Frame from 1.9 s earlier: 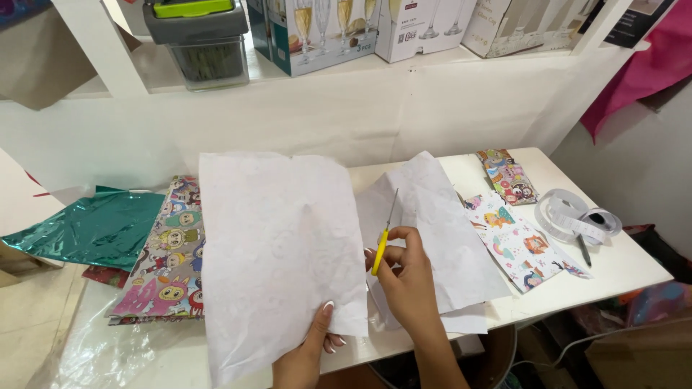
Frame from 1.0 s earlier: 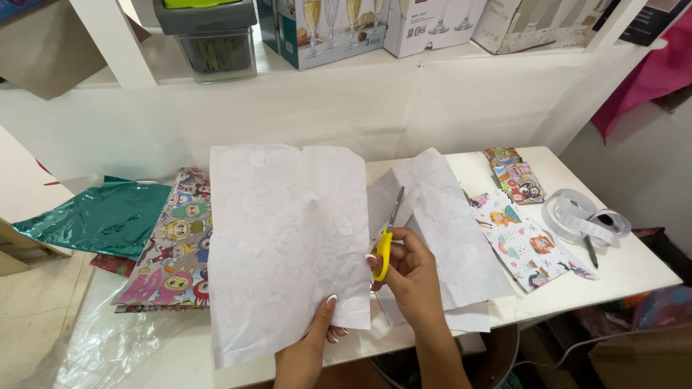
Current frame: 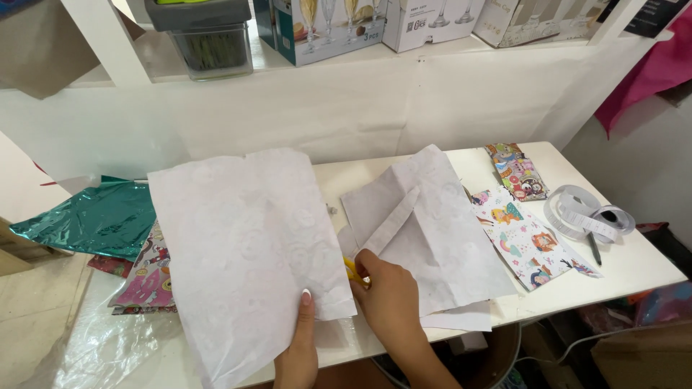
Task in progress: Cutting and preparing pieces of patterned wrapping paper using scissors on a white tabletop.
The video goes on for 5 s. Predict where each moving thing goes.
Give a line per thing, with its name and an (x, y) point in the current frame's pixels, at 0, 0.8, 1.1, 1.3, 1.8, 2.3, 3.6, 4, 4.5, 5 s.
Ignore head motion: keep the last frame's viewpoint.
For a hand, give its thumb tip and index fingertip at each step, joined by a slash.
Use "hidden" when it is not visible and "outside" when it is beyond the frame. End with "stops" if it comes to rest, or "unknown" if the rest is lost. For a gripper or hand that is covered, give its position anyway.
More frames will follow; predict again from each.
yellow-handled scissors: (350, 268) (363, 276) (361, 273) (360, 271) (356, 266) hidden hidden hidden hidden (361, 271)
rectangular cartoon wrapping paper piece with white back: (251, 257) (287, 247) (291, 255) (298, 255) (264, 256) (305, 252) (334, 233) (341, 236) (348, 228) (342, 222)
left hand: (304, 292)/(277, 280) (322, 295)/(277, 280) (333, 294)/(292, 281) (336, 291)/(296, 283) (313, 284)/(292, 272) (320, 290)/(304, 267) (345, 326)/(336, 257) (324, 285)/(350, 261) (330, 287)/(348, 262) (313, 282)/(333, 257)
right hand: (351, 282)/(364, 281) (372, 287)/(365, 276) (356, 292)/(365, 270) (373, 294)/(367, 269) (373, 268)/(371, 238) (375, 281)/(340, 267) (357, 270)/(360, 274) (369, 263)/(356, 261) (362, 263)/(355, 259) (369, 257)/(362, 257)

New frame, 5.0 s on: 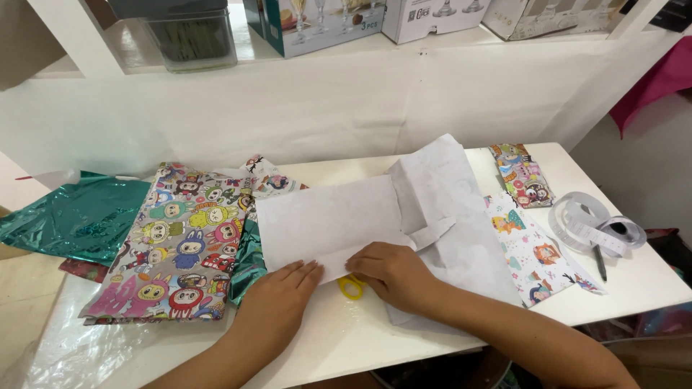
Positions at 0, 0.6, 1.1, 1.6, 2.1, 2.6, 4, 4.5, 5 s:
left hand: (297, 292)/(319, 267) (302, 290)/(327, 262) (300, 280)/(322, 257) (304, 275)/(311, 272) (314, 266)/(321, 261) (314, 265)/(308, 276) (306, 254)/(302, 254) (299, 251)/(312, 244) (311, 268)/(310, 267)
right hand: (355, 271)/(349, 270) (361, 271)/(342, 257) (368, 267)/(345, 250) (364, 264)/(353, 257) (364, 256)/(359, 253) (373, 259)/(365, 259) (385, 222)/(406, 245) (396, 247)/(390, 247) (383, 264)/(383, 254)

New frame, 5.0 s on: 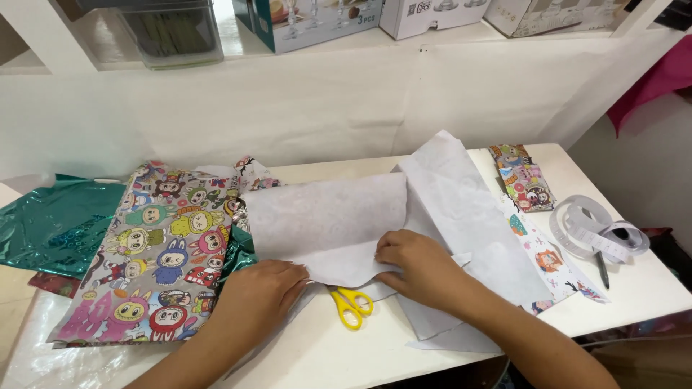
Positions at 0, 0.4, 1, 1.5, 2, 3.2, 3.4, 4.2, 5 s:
left hand: (303, 283)/(302, 281) (296, 266)/(295, 270) (285, 258)/(290, 265) (278, 251)/(281, 256) (279, 261)/(275, 262) (340, 305)/(334, 259) (339, 309)/(334, 263) (339, 317)/(342, 266) (323, 300)/(331, 261)
right hand: (380, 277)/(379, 266) (394, 252)/(378, 253) (389, 246)/(398, 255) (393, 235)/(399, 246) (389, 240)/(399, 247) (351, 281)/(333, 252) (350, 275)/(335, 246) (360, 287)/(345, 270) (356, 271)/(350, 239)

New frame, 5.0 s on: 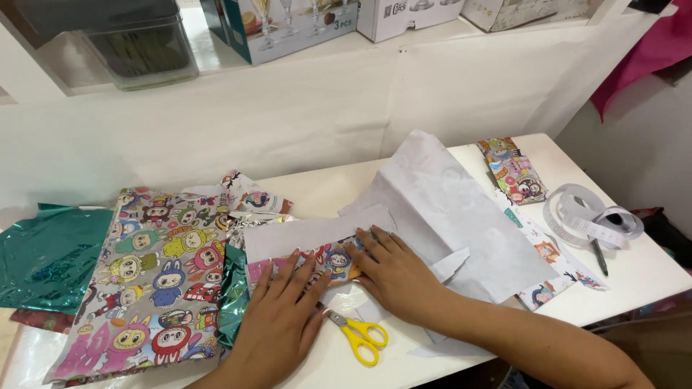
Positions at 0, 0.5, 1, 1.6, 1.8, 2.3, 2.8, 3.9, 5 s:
rectangular cartoon wrapping paper piece with white back: (322, 254) (322, 252) (323, 250) (320, 235) (316, 238) (317, 250) (323, 250) (319, 246) (324, 251)
left hand: (326, 312)/(330, 272) (291, 301)/(313, 269) (294, 300)/(321, 268) (284, 283)/(272, 244) (293, 303)/(315, 293) (295, 284)/(302, 277) (290, 275)/(295, 269) (277, 275)/(288, 254) (285, 275)/(287, 252)
right hand: (356, 278)/(347, 247) (360, 272)/(357, 264) (366, 263)/(375, 215) (388, 249)/(393, 250) (379, 247)/(364, 239) (381, 247)/(378, 251) (385, 244)/(398, 256) (389, 232)/(374, 229) (397, 251)/(389, 249)

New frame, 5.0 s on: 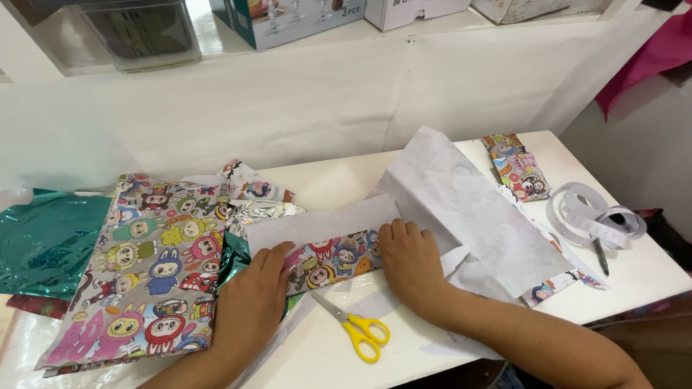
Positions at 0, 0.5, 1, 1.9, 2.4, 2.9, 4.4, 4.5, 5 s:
rectangular cartoon wrapping paper piece with white back: (327, 246) (326, 250) (325, 251) (330, 251) (332, 249) (330, 252) (334, 268) (336, 269) (340, 278)
left hand: (286, 270)/(289, 246) (287, 270)/(287, 243) (301, 298)/(333, 274) (330, 327)/(341, 282) (340, 326)/(333, 280) (321, 313)/(290, 290) (304, 292)/(332, 264) (307, 295)/(338, 268) (318, 307)/(347, 286)
right hand: (400, 248)/(393, 246) (392, 241)/(384, 240) (380, 260)/(370, 248) (358, 297)/(348, 280) (367, 289)/(362, 281) (402, 299)/(396, 299) (369, 266)/(360, 229) (358, 267)/(360, 224) (366, 281)/(364, 245)

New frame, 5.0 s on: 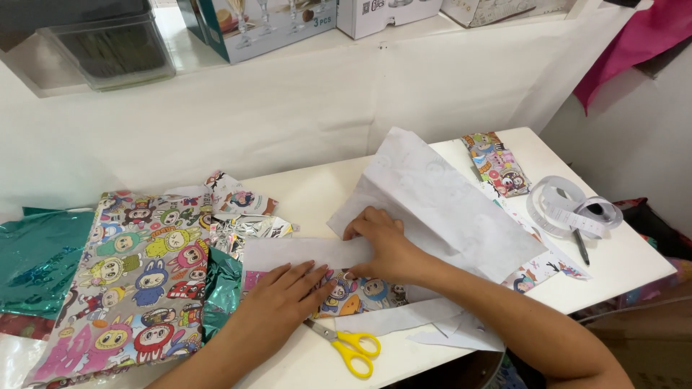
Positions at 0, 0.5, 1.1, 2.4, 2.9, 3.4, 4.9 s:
rectangular cartoon wrapping paper piece with white back: (324, 277) (321, 279) (320, 275) (321, 271) (312, 260) (318, 267) (317, 279)
left hand: (304, 306)/(331, 283) (303, 283)/(290, 232) (281, 272)/(297, 252) (290, 290)/(307, 262) (294, 279)/(310, 249) (287, 292)/(309, 261) (277, 278)/(283, 254)
right hand: (350, 278)/(346, 243) (355, 254)/(337, 256) (353, 247)/(348, 245) (351, 237)/(346, 239) (336, 247)/(340, 251) (350, 245)/(324, 225) (354, 248)/(352, 253)

